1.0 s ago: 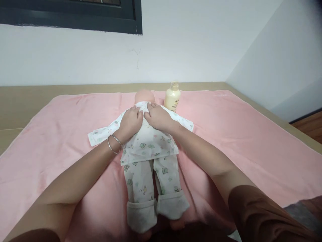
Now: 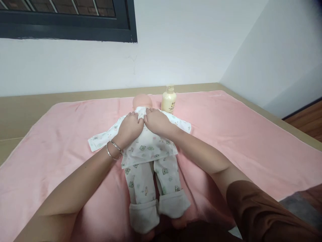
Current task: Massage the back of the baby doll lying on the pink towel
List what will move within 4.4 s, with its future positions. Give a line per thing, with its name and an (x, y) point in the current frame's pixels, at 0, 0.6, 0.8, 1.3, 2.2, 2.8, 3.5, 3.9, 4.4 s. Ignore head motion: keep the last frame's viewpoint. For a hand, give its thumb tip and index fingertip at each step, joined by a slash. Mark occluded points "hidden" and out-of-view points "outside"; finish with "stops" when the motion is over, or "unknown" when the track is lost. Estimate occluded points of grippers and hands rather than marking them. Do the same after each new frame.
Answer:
left hand: (140, 119)/(140, 122) (140, 117)/(142, 113) (140, 118)/(141, 112) (137, 115)/(141, 112) (137, 117)/(139, 111) (139, 119)/(142, 113) (159, 84)/(153, 77) (152, 78)/(159, 81) (138, 85)/(142, 88)
right hand: (145, 116)/(147, 115) (144, 117)/(146, 112) (144, 122)/(144, 112) (152, 108)/(149, 102) (145, 111)/(141, 100) (144, 116)/(139, 112) (165, 81)/(166, 70) (160, 88)/(160, 84) (164, 87)/(160, 86)

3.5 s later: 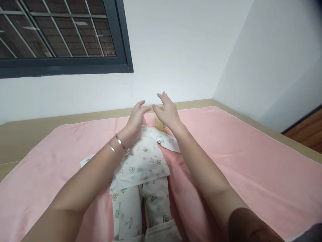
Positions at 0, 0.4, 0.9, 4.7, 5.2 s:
left hand: (148, 108)/(145, 101) (144, 102)/(152, 103) (130, 110)/(135, 111) (112, 127)/(145, 119) (79, 160)/(150, 149)
right hand: (154, 105)/(156, 95) (152, 110)/(153, 106) (155, 109)/(153, 107) (123, 100)/(121, 91) (111, 127)/(117, 92)

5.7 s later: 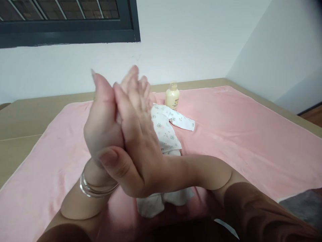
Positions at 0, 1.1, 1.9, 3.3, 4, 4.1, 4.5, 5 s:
baby doll in white patterned pajamas: (162, 140) (155, 144) stops
left hand: (88, 80)/(131, 67) (139, 113)/(142, 109) (138, 112)/(142, 109) (144, 113)/(145, 113) (145, 112)/(145, 111) (145, 113)/(145, 110) (145, 113)/(145, 110) (144, 113)/(145, 114)
right hand: (84, 154)/(113, 91) (147, 111)/(147, 105) (146, 117)/(145, 108) (149, 112)/(152, 110) (150, 110)/(149, 108) (149, 110)/(149, 108) (150, 110)/(152, 110) (148, 112)/(150, 110)

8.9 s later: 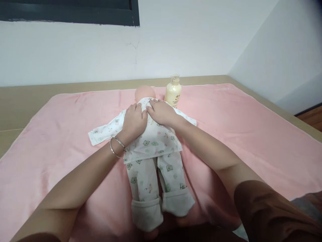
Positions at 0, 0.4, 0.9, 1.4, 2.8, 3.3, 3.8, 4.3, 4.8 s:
left hand: (144, 111)/(144, 108) (143, 109)/(145, 108) (144, 110)/(144, 108) (139, 110)/(140, 105) (139, 110)/(142, 105) (139, 92)/(141, 90) (148, 58)/(164, 65) (165, 62)/(169, 67) (147, 72)/(159, 80)
right hand: (147, 106)/(149, 105) (146, 108)/(149, 103) (147, 105)/(148, 105) (144, 110)/(146, 102) (146, 106)/(138, 91) (171, 75)/(167, 60) (164, 87)/(165, 71) (167, 84)/(164, 73) (171, 80)/(164, 67)

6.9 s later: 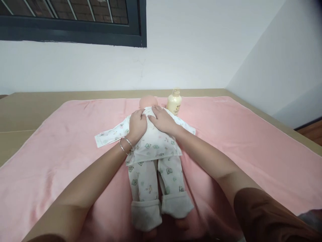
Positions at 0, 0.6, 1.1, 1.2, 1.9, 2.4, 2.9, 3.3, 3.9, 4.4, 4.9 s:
left hand: (143, 115)/(146, 111) (144, 115)/(146, 117) (146, 117)/(146, 118) (147, 117)/(147, 117) (147, 116)/(147, 114) (147, 116)/(147, 118) (148, 117)/(147, 119) (148, 119)/(149, 118) (148, 116)/(148, 115) (147, 117)/(148, 115) (147, 116)/(148, 119)
right hand: (148, 117)/(151, 108) (149, 120)/(152, 112) (151, 120)/(151, 116) (152, 115)/(151, 115) (152, 115)/(153, 115) (153, 117)/(154, 121) (154, 118)/(154, 122) (153, 114)/(154, 113) (152, 119)/(153, 117) (153, 116)/(151, 117) (150, 117)/(147, 108)

